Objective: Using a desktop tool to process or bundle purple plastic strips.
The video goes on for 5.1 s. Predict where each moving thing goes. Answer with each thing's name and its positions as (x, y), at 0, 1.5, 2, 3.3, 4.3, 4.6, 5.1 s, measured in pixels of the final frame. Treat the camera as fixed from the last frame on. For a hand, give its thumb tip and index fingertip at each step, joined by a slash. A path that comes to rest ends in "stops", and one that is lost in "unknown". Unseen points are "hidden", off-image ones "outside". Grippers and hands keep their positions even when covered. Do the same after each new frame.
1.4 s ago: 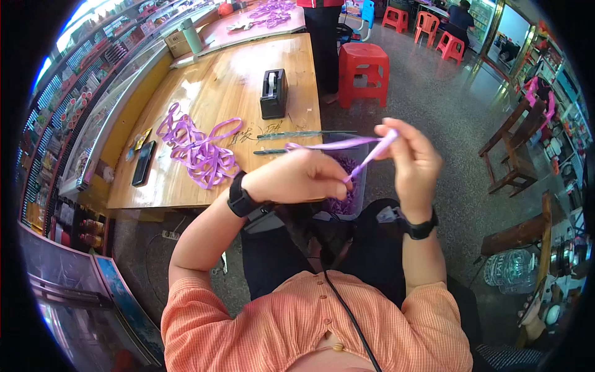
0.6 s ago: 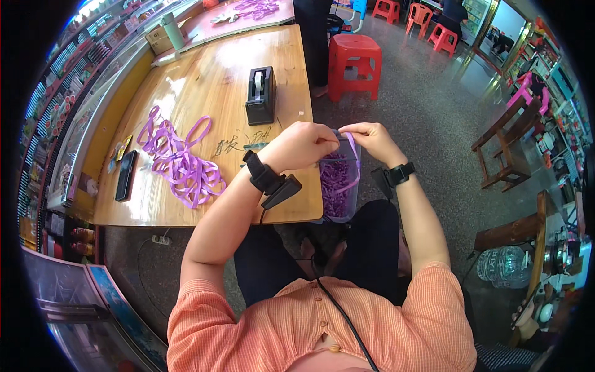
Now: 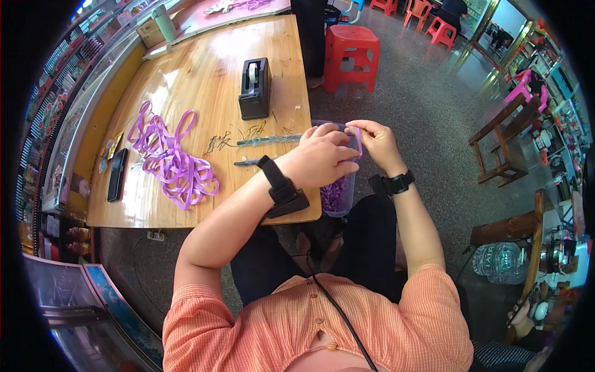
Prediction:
purple plastic strip: (359, 139) (324, 190) (331, 199) (331, 205) (342, 220) (359, 155) (327, 120)
left hand: (351, 171)/(355, 158) (324, 169)/(329, 156) (333, 243)/(336, 235) (334, 249)/(334, 251) (348, 295)/(347, 285) (319, 233)/(308, 160) (325, 131)/(322, 130)
right hand: (356, 129)/(349, 124) (322, 239)/(324, 243) (331, 259)/(327, 263) (326, 164)/(325, 166) (347, 238)/(339, 234) (358, 134)/(347, 125) (318, 94)/(317, 94)

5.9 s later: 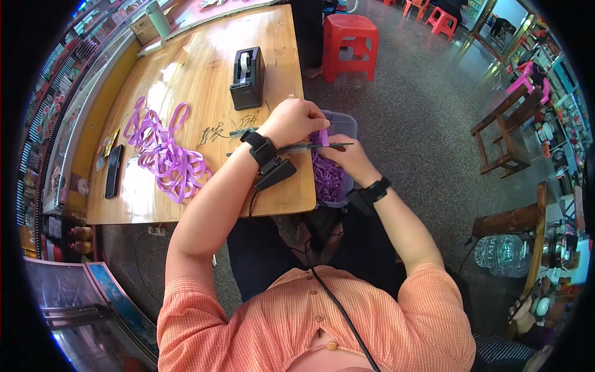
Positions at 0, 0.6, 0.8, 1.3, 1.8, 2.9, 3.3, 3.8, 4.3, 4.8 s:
purple plastic strip: (324, 138) (325, 164) (327, 162) (325, 138) (322, 139) (323, 166) (327, 166) (323, 119) (323, 124) (322, 136)
left hand: (325, 123)/(320, 121) (324, 124)/(315, 123) (324, 124)/(315, 124) (326, 125)/(317, 123) (322, 126)/(315, 123) (324, 124)/(316, 123) (324, 124)/(315, 123) (312, 99)/(309, 107) (314, 106)/(309, 111) (318, 124)/(314, 122)
right hand: (324, 152)/(321, 142) (330, 209)/(332, 206) (333, 199)/(334, 205) (334, 159)/(333, 155) (316, 154)/(313, 149) (326, 216)/(326, 214) (334, 219)/(334, 210) (324, 102)/(322, 87) (320, 110)/(319, 98) (336, 123)/(322, 119)

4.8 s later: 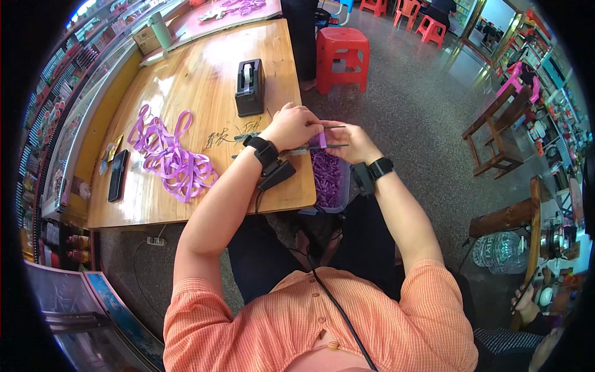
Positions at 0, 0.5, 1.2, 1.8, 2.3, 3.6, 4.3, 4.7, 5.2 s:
left hand: (318, 128)/(314, 127) (320, 128)/(315, 126) (320, 126)/(315, 124) (324, 142)/(317, 156) (328, 147)/(326, 161) (330, 145)/(330, 162) (328, 148)/(327, 157) (328, 147)/(328, 155) (323, 147)/(323, 152)
right hand: (335, 127)/(321, 124) (321, 150)/(316, 150) (324, 152)/(319, 157) (327, 152)/(324, 157) (254, 80)/(261, 84) (269, 97)/(272, 104) (328, 135)/(332, 132) (331, 136)/(338, 130) (327, 138)/(322, 134)

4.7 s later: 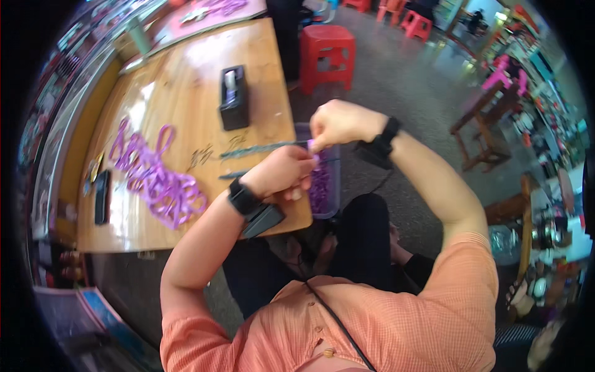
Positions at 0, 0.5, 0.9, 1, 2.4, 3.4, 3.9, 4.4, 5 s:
purple plastic strip: (164, 142) (164, 142) (164, 142) (164, 142) (164, 142) (164, 142) (161, 138) (314, 181) (352, 174)
left hand: (316, 163)/(316, 170) (310, 163)/(311, 167) (309, 165)/(312, 172) (310, 164)/(311, 172) (308, 166)/(306, 178) (289, 156)/(295, 157) (163, 140)/(158, 142) (321, 176)/(320, 171) (351, 165)/(347, 171)
right hand: (318, 150)/(325, 142) (314, 153)/(308, 149) (310, 153)/(303, 156) (311, 154)/(301, 152) (310, 149)/(297, 153) (326, 142)/(317, 146) (330, 154)/(336, 139) (337, 163)/(328, 147) (350, 183)/(346, 156)

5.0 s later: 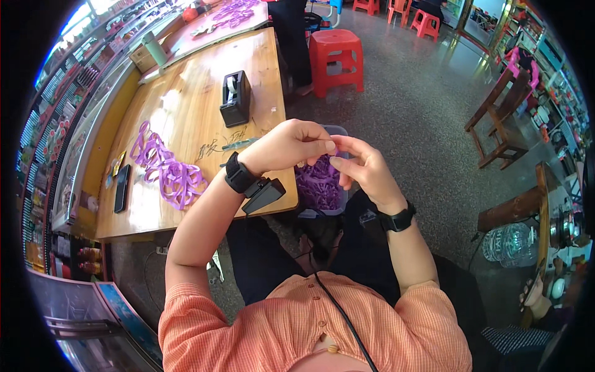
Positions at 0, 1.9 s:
purple plastic strip: (332, 154) (303, 141)
left hand: (331, 146)/(330, 153) (297, 137)/(305, 128)
right hand: (334, 165)/(332, 141) (308, 149)/(300, 144)

